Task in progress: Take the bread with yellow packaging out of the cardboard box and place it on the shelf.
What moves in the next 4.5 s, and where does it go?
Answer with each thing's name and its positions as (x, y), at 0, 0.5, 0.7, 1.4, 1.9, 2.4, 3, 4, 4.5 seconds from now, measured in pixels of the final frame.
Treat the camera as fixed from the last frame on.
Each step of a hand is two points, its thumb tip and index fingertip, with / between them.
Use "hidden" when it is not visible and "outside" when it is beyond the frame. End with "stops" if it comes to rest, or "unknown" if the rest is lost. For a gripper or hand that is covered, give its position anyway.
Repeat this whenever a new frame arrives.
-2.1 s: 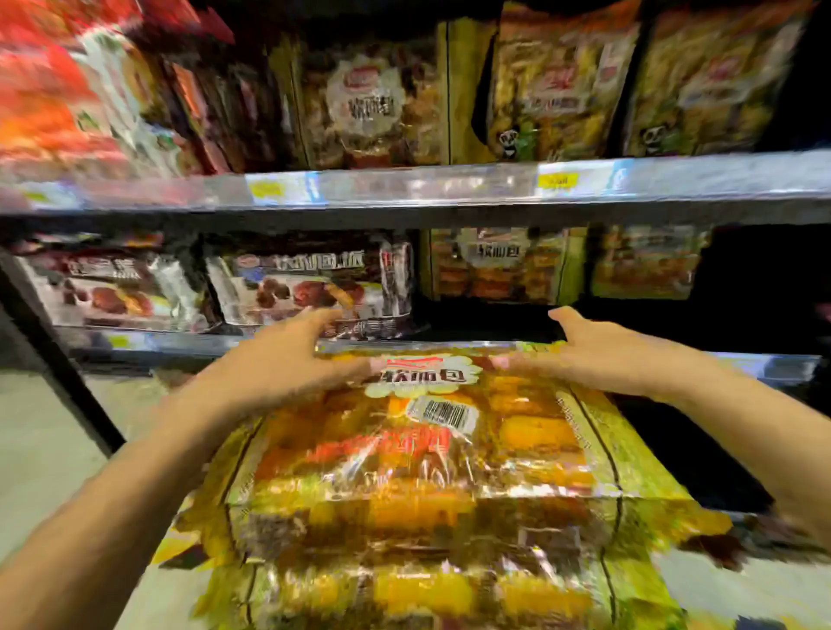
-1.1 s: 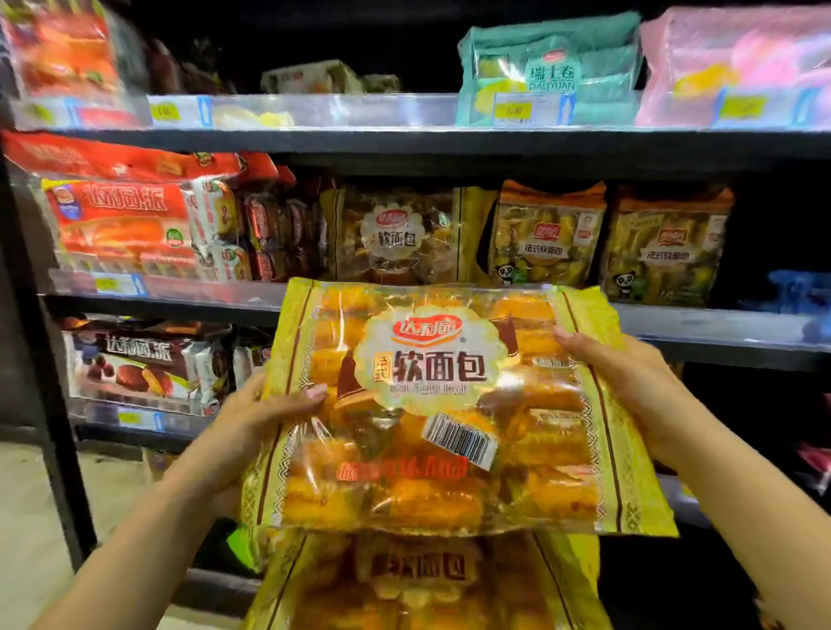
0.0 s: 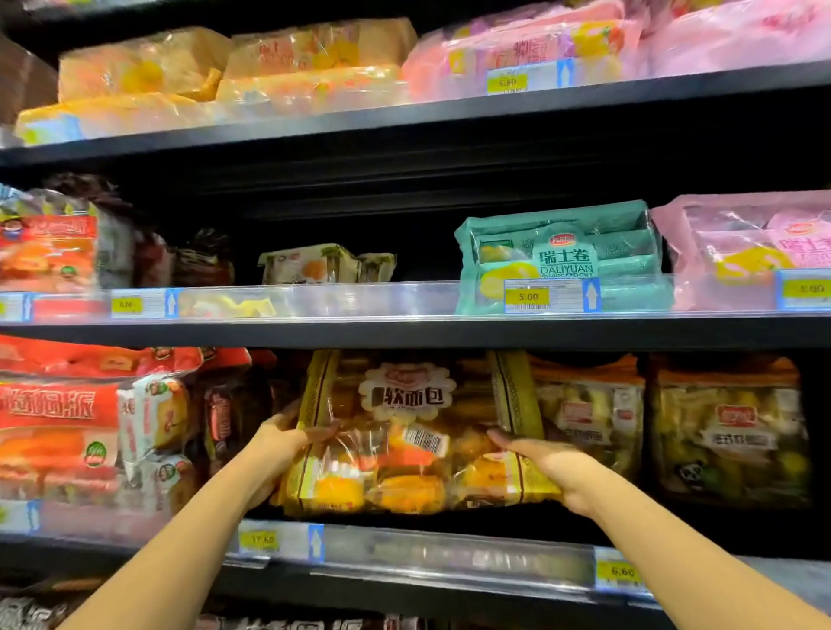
yellow soft bread pack: (413, 431) (404, 435) (404, 435) (407, 506) (407, 506) (407, 506) (407, 506) hidden hidden
yellow soft bread pack: hidden hidden hidden hidden hidden hidden hidden (430, 486) (400, 445)
left hand: (343, 434)/(326, 412) (335, 445)/(307, 430) (321, 450)/(303, 441) outside outside unknown
right hand: (475, 435)/(502, 449) (453, 468)/(496, 442) (453, 466)/(496, 443) outside outside outside unknown

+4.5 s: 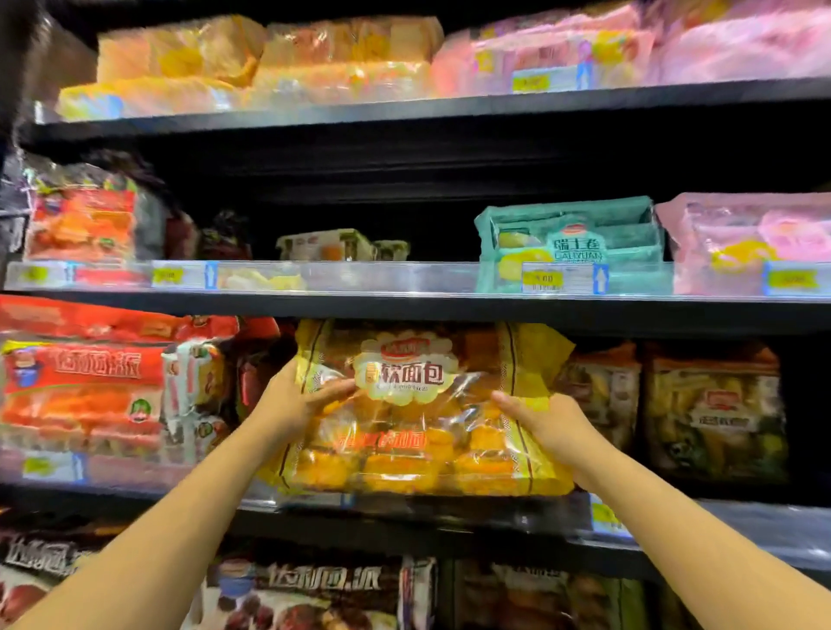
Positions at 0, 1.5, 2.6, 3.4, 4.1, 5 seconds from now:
green-edged soft bread pack: hidden hidden outside outside outside (575, 619)
left hand: (354, 383)/(337, 372) (364, 521)/(309, 474) outside outside outside (499, 597)/(468, 562)
right hand: (486, 387)/(510, 405) (500, 602)/(540, 519) outside outside outside (645, 628)/(673, 615)

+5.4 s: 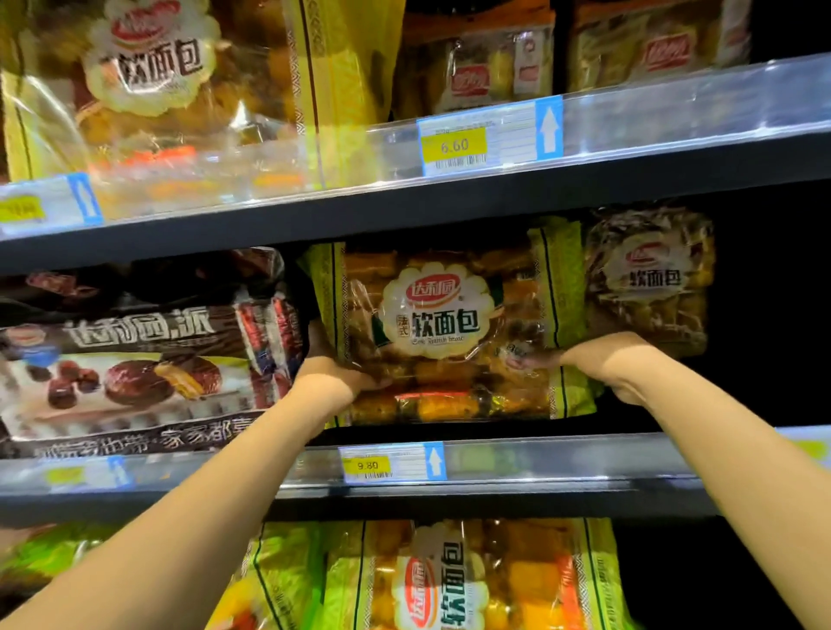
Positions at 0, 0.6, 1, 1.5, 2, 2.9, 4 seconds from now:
green-edged soft bread pack: (444, 327) (435, 314) (427, 324) (427, 324) (427, 324) (427, 324) hidden
green-edged soft bread pack: outside outside outside outside outside (420, 525) (449, 339)
right hand: (517, 365)/(572, 351) (522, 360)/(571, 343) outside/(405, 582) outside outside (527, 509)/(566, 367) (527, 355)/(577, 345)

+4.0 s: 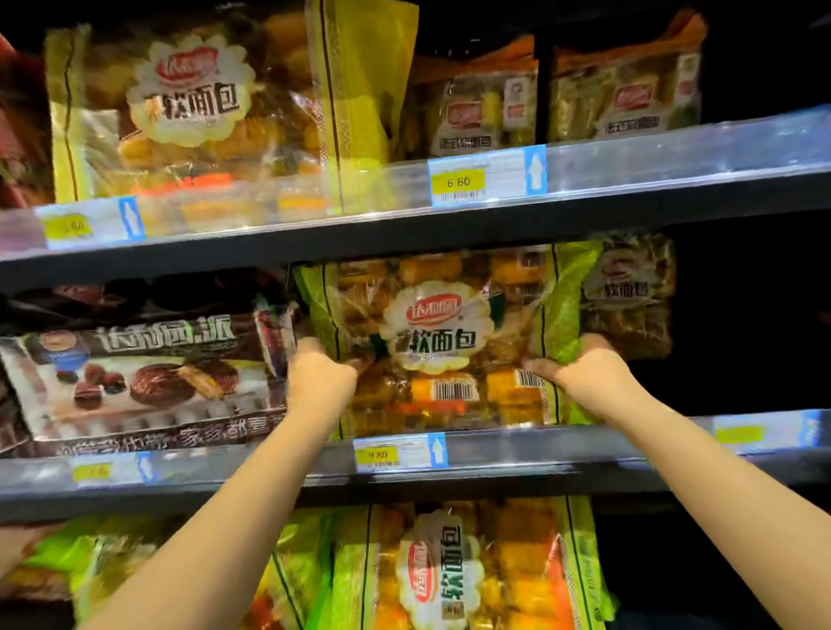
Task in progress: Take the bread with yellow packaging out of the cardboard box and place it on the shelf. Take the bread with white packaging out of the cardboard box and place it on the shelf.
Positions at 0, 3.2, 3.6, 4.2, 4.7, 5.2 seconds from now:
green-edged soft bread pack: (444, 344) (441, 371) stops
right hand: (515, 358)/(559, 349) outside outside outside outside outside/(437, 629)

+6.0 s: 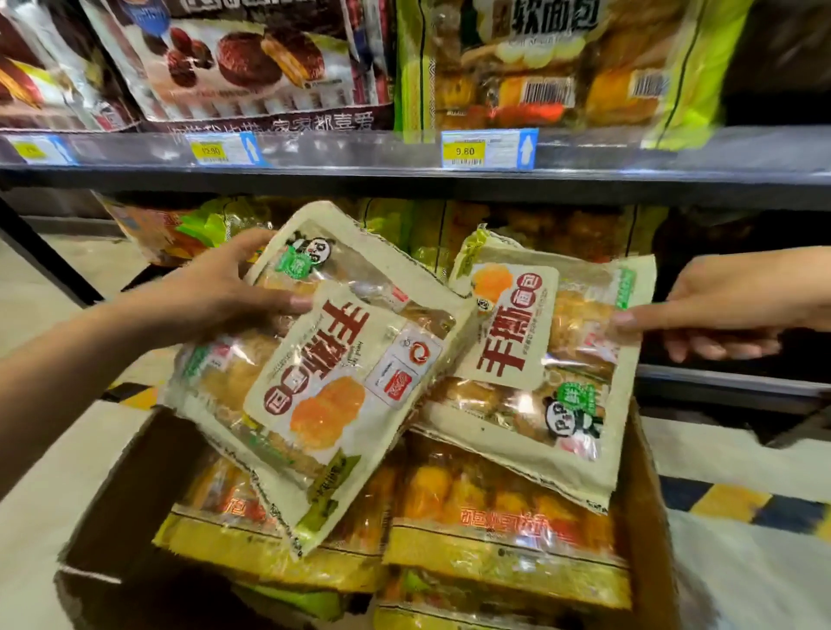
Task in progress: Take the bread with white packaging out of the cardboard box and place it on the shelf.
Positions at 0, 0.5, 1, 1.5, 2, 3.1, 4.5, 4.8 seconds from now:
white panda bread pack: (545, 357) (548, 368) (546, 375) (555, 339) hidden hidden hidden outside
white panda bread pack: (318, 370) (332, 375) (302, 370) (279, 302) hidden hidden hidden hidden
left hand: (321, 316)/(310, 260) (321, 315)/(327, 280) (281, 271)/(312, 285) (250, 210)/(267, 233) unknown
right hand: (594, 328)/(681, 371) (529, 288)/(555, 284) (522, 322)/(510, 309) (496, 273)/(513, 297) unknown

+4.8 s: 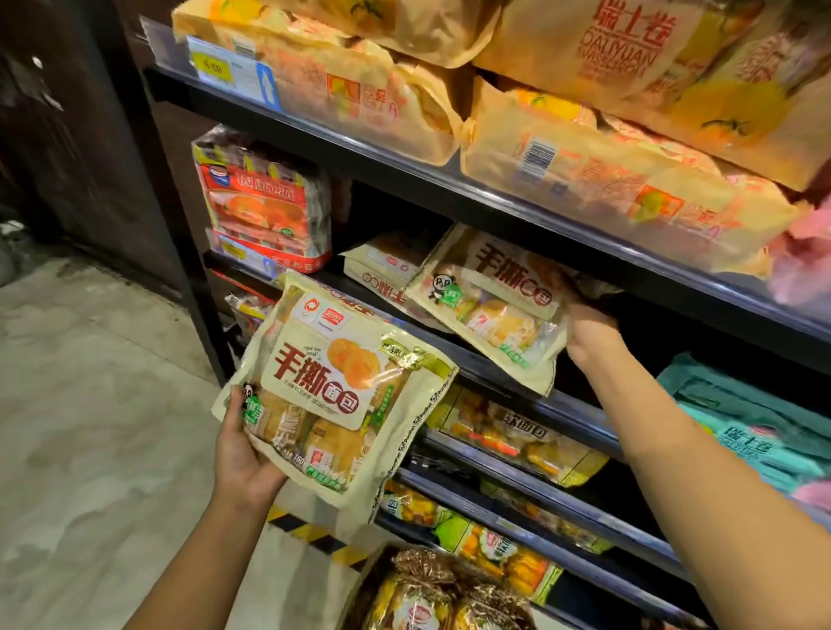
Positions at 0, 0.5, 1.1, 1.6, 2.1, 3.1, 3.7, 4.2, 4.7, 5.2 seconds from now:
white panda bread pack: (500, 301) (431, 275) (411, 262) (411, 262) (411, 262) (411, 262) (411, 262) (411, 262) (392, 252) (441, 263)
white panda bread pack: (331, 392) (338, 411) (318, 371) (327, 391) (357, 390) (345, 374) (337, 340) (350, 336) (320, 347) (322, 333)
white panda bread pack: (387, 266) hidden hidden hidden (490, 288) (535, 297) (519, 253) (522, 254) (521, 263) (521, 263)
left hand: (245, 384)/(288, 370) (250, 410)/(278, 389) (230, 387)/(261, 364) (263, 415)/(279, 390) (288, 423)/(311, 389) (270, 393)/(298, 367) (267, 356)/(292, 335) (277, 357)/(302, 335) (232, 359)/(269, 337) (234, 345)/(275, 324)
right hand: (543, 293)/(542, 295) (453, 270)/(459, 284) (464, 327)/(470, 285) (465, 329)/(461, 331) (560, 300)/(555, 300) (556, 299)/(560, 307) (534, 252)/(541, 252) (544, 268)/(603, 289) (404, 273)/(409, 285) (452, 288)/(482, 291)

